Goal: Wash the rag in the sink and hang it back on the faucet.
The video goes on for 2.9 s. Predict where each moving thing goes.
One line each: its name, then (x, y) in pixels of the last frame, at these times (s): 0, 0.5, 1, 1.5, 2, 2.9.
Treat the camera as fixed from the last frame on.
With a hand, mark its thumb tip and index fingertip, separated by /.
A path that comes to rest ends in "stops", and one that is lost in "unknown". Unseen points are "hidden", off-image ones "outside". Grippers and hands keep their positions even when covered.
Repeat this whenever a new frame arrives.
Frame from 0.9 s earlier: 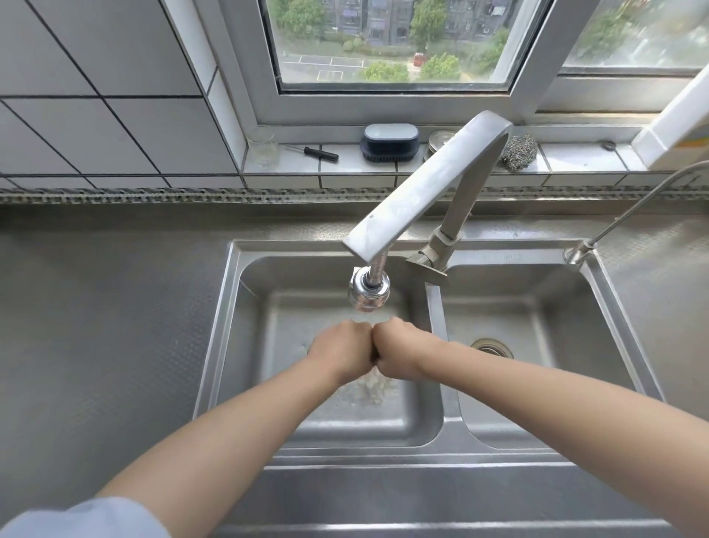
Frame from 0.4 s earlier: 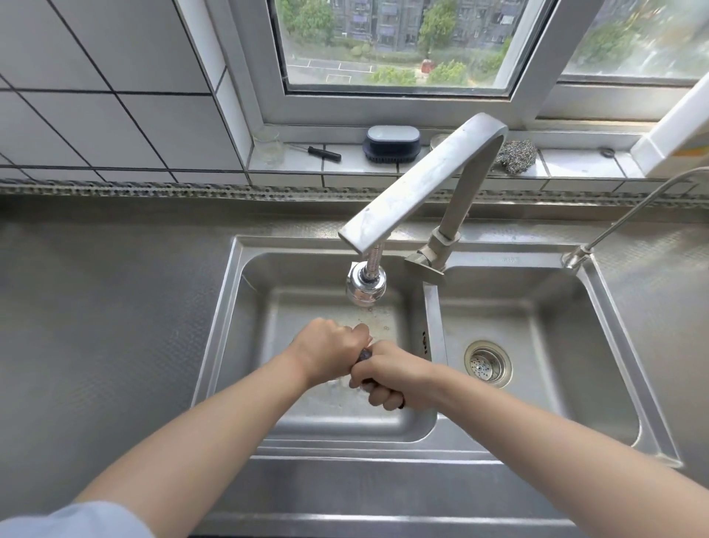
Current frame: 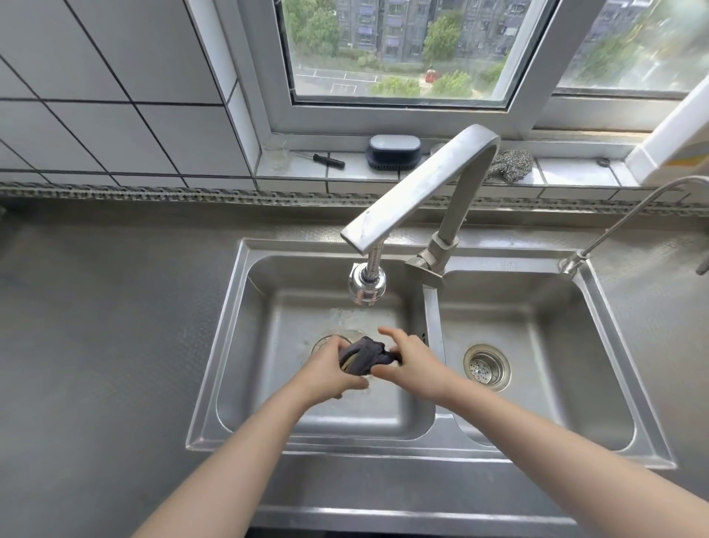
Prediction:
dark gray and yellow rag: (366, 356) (352, 358) (374, 365) (391, 358) (457, 359) (430, 179)
left hand: (365, 381)/(351, 358) (338, 344)/(353, 354) (314, 364)/(319, 344) (342, 380)/(341, 366) (413, 343)/(399, 339) (390, 72)/(359, 96)
right hand: (369, 370)/(373, 332) (390, 357)/(391, 348) (402, 314)/(406, 316) (452, 292)/(457, 300) (504, 371)/(511, 360) (505, 176)/(511, 177)

